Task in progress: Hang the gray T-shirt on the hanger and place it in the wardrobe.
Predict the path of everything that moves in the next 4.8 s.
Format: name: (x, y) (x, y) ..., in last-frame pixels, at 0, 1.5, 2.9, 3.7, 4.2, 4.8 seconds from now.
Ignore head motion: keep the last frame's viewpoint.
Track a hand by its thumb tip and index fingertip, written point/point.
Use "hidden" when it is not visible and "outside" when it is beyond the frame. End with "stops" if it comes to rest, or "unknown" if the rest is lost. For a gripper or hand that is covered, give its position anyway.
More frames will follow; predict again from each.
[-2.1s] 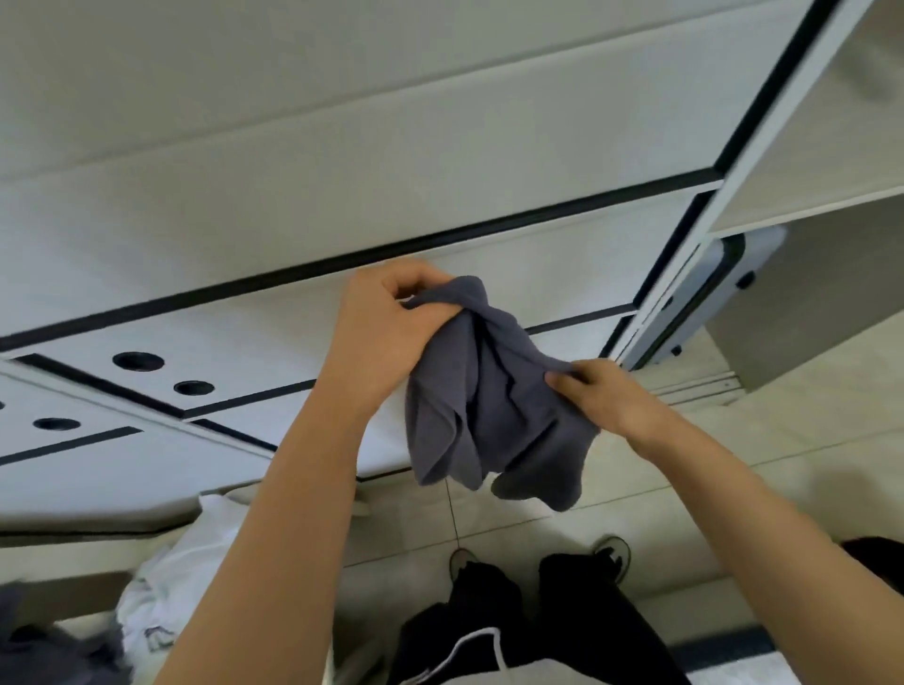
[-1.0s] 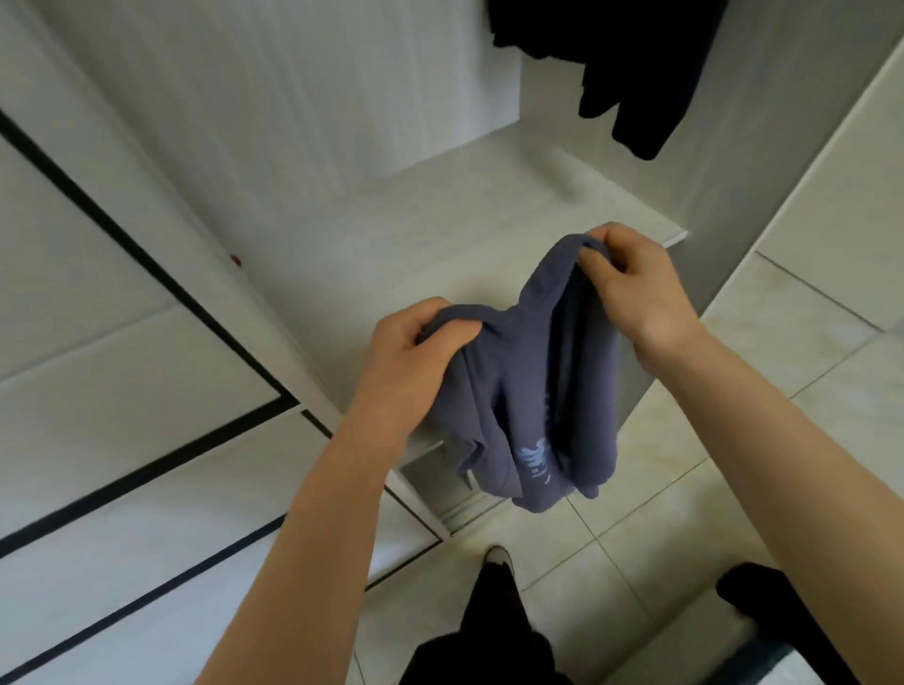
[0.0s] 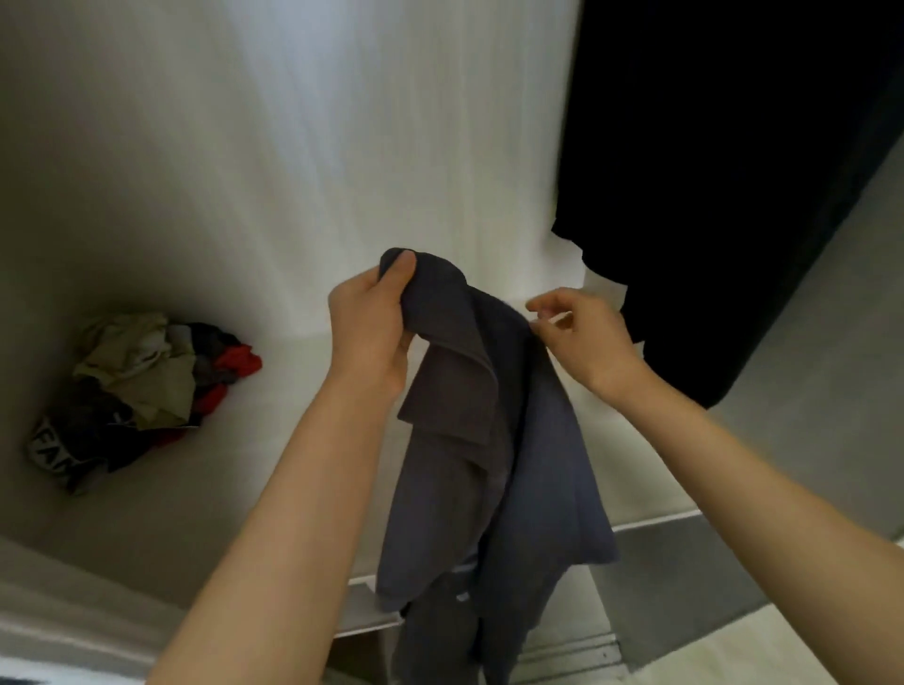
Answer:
gray T-shirt with blue print: (487, 466) (494, 413) (413, 301) (456, 112) (441, 58) outside
left hand: (410, 262)/(424, 266) (459, 283)/(447, 234) (349, 118)/(347, 124) outside outside outside
right hand: (535, 321)/(526, 310) (455, 196)/(447, 207) (439, 2)/(423, 46) outside outside unknown

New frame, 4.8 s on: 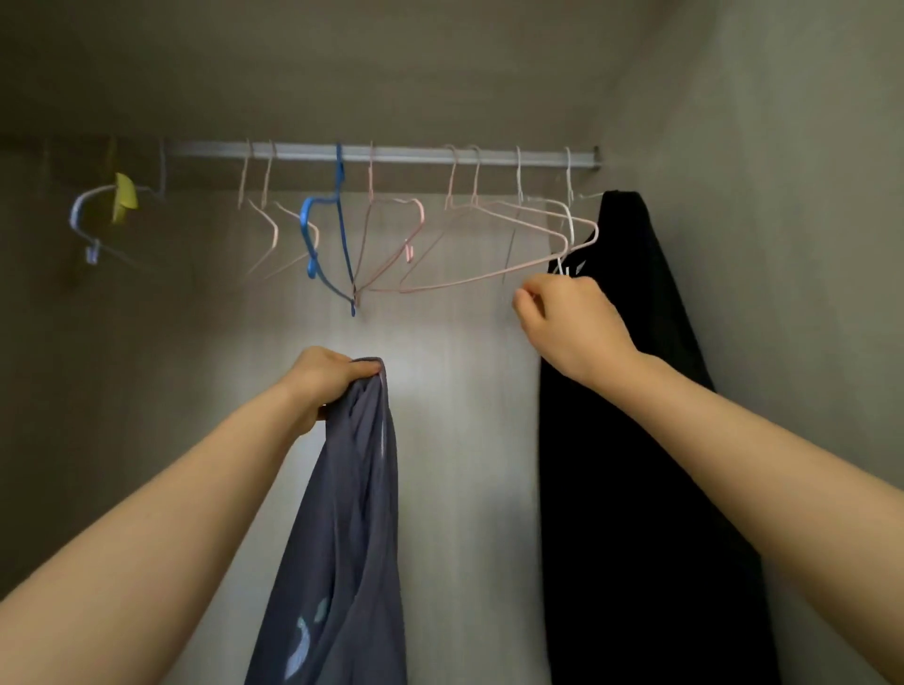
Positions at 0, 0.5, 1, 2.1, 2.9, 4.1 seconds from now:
gray T-shirt with blue print: (346, 544) (372, 487) (392, 487) (398, 493) (387, 494) outside
white wire hanger: (531, 233) (531, 233) (531, 233) (515, 227) (519, 205) (424, 500)
left hand: (382, 364)/(370, 383) (384, 350)/(375, 372) (396, 371)/(385, 394) (404, 378)/(393, 401) (390, 372)/(380, 397) (308, 551)/(275, 571)
right hand: (523, 288)/(536, 322) (538, 176)/(550, 168) (581, 225)/(589, 230) (554, 216)/(559, 221) (556, 166)/(549, 186) (544, 510)/(503, 530)

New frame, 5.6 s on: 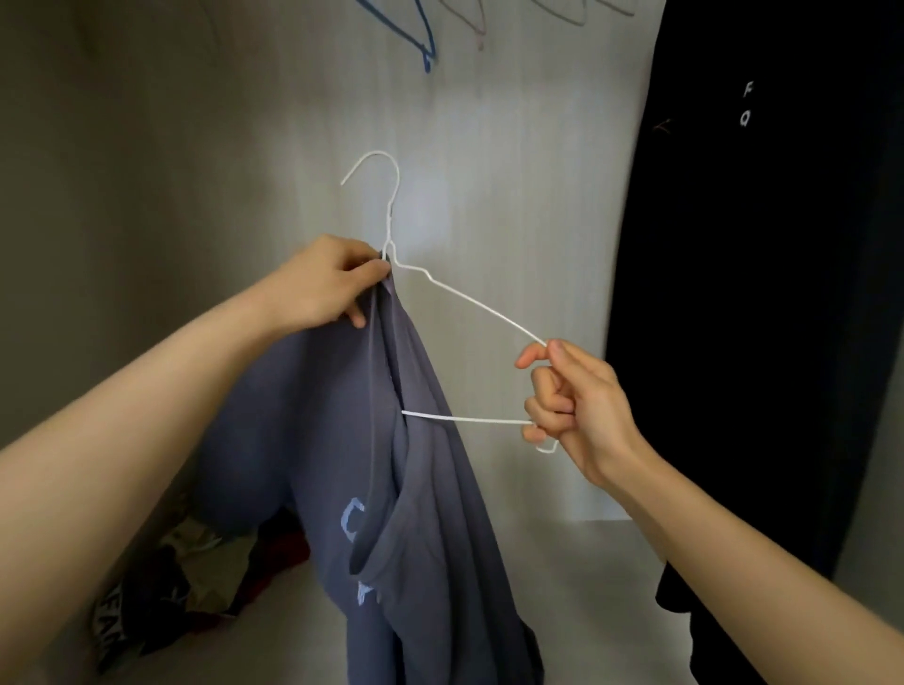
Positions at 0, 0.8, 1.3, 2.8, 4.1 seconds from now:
gray T-shirt with blue print: (374, 480) (322, 469) (322, 454) (459, 376) (438, 373)
white wire hanger: (412, 332) (384, 283) (348, 237) (448, 91) (406, 108)
left hand: (384, 262)/(384, 281) (349, 220)/(336, 246) (305, 169)/(293, 198) (315, 137)/(307, 167) (327, 132)/(305, 167)
right hand: (544, 343)/(521, 366) (467, 421)/(447, 390) (430, 472)/(463, 471) (569, 88)/(611, 93) (547, 140)/(531, 181)

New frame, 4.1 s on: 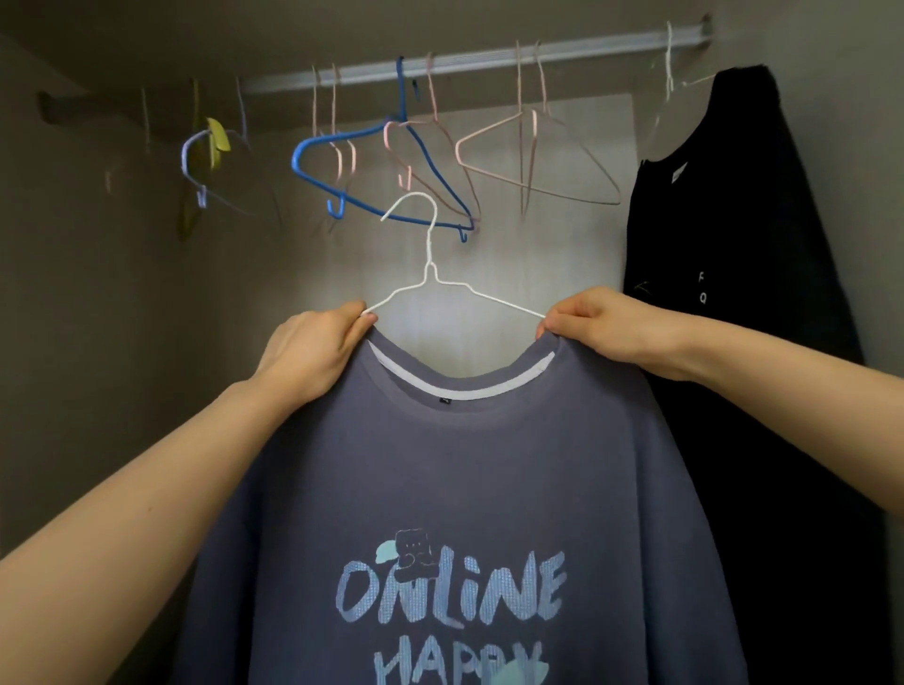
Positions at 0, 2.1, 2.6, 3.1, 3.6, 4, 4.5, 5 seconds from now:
gray T-shirt with blue print: (459, 523) (575, 416) (565, 350) (586, 312) (582, 334) (572, 398) (673, 469) (694, 456)
white wire hanger: (434, 299) (567, 149) (571, 134) (593, 118) (594, 137) (599, 128) (599, 128) hidden
left hand: (371, 314)/(350, 338) (576, 332)/(575, 280) (542, 256)/(551, 254) (552, 228)/(559, 230) (543, 283)/(542, 280) (554, 350)/(564, 307) (605, 447)/(605, 436) outside
right hand: (546, 322)/(534, 354) (535, 199)/(584, 185) unknown

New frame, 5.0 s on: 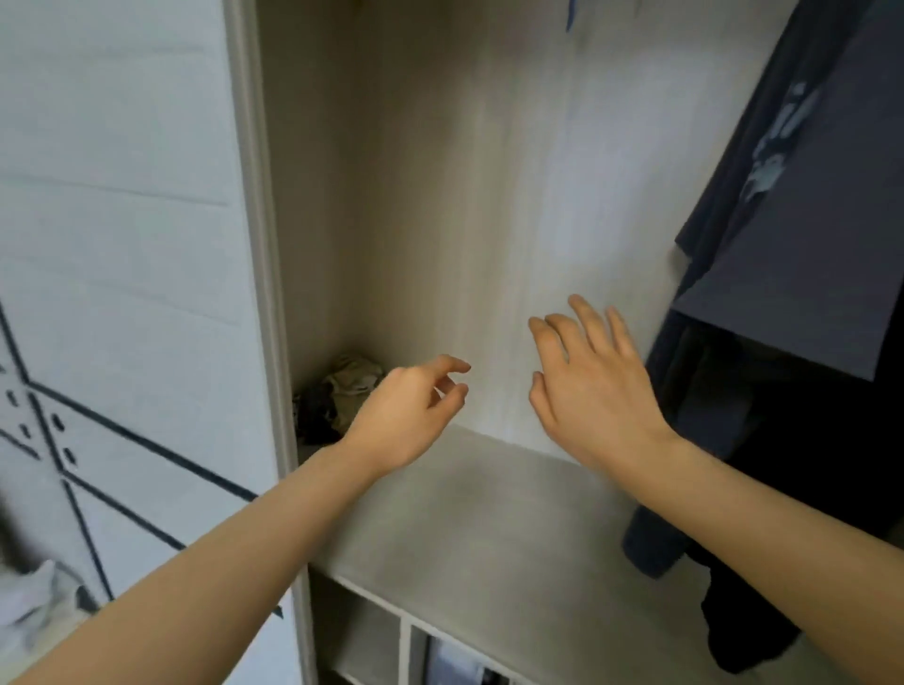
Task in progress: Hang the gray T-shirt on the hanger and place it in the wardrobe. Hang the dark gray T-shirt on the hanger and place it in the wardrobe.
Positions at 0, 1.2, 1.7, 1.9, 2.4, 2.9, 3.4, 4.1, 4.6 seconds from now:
left hand: (460, 384)/(468, 369) outside outside outside outside outside outside outside outside
right hand: (544, 373)/(543, 319) outside outside outside outside outside outside outside outside

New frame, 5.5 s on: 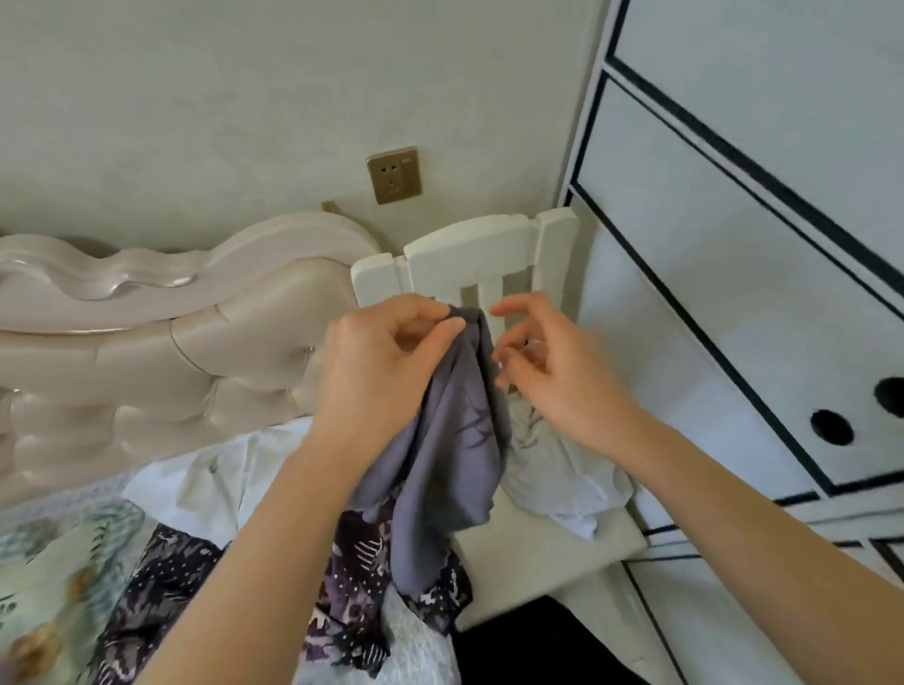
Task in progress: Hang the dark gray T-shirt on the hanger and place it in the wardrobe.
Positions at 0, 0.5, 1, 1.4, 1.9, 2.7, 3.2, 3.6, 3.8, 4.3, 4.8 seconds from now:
dark gray T-shirt with black lettering: (445, 445) (598, 559) outside outside outside hidden hidden hidden hidden hidden hidden
left hand: (453, 316)/(459, 321) (777, 483)/(798, 505) outside unknown
right hand: (501, 347)/(490, 322) (655, 560)/(689, 496) outside unknown

